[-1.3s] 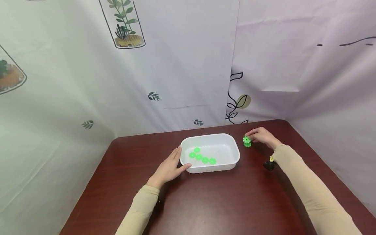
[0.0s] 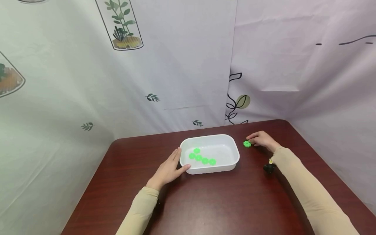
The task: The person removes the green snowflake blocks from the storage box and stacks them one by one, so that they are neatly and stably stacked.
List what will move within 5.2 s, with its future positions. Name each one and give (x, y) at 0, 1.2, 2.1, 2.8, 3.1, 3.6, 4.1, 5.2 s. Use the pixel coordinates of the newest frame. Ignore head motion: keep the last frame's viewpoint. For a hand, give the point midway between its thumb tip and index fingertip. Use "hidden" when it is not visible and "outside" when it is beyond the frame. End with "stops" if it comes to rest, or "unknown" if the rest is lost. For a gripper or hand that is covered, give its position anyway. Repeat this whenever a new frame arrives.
right hand: (248, 141) (248, 144) (248, 141) (231, 129) (219, 135) (214, 150) (212, 158) (210, 165)

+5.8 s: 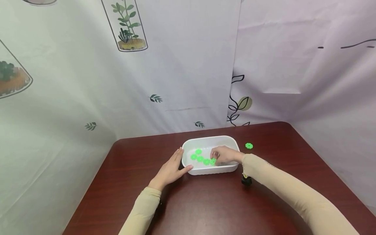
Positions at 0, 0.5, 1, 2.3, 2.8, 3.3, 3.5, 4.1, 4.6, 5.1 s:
green snowflake block: (214, 161) (213, 155) (222, 141) (248, 140) (249, 143) stops
right hand: (212, 164) (213, 154) (222, 140) (248, 139) (249, 141) (250, 142) (249, 142) (250, 142) (248, 144) (248, 146)

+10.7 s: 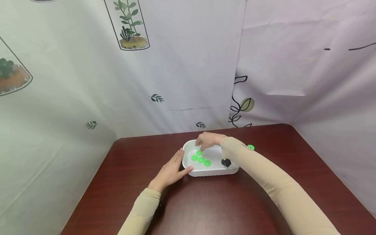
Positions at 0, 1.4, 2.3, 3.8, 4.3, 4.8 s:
green snowflake block: (199, 153) (204, 156) (203, 144) (247, 136) (251, 144) (251, 146)
right hand: (195, 150) (202, 158) (201, 144) (247, 135) (251, 143) (252, 144)

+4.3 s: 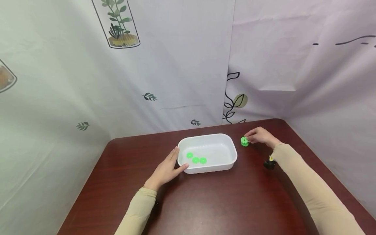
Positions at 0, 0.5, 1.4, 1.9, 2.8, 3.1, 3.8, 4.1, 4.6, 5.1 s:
right hand: (245, 139) (246, 140) (246, 141) (246, 141) (243, 146) (243, 145) (243, 145) (244, 145) (243, 142) (232, 129)

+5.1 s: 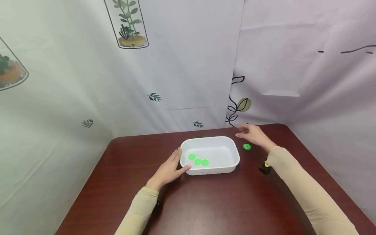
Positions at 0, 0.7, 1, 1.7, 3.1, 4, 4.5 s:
green snowflake block: (205, 163) (205, 163) (205, 163) (205, 163) (206, 163) (204, 159) (213, 145)
right hand: (236, 132) (206, 139) (200, 147) (197, 154) (205, 166) (203, 159) (212, 144)

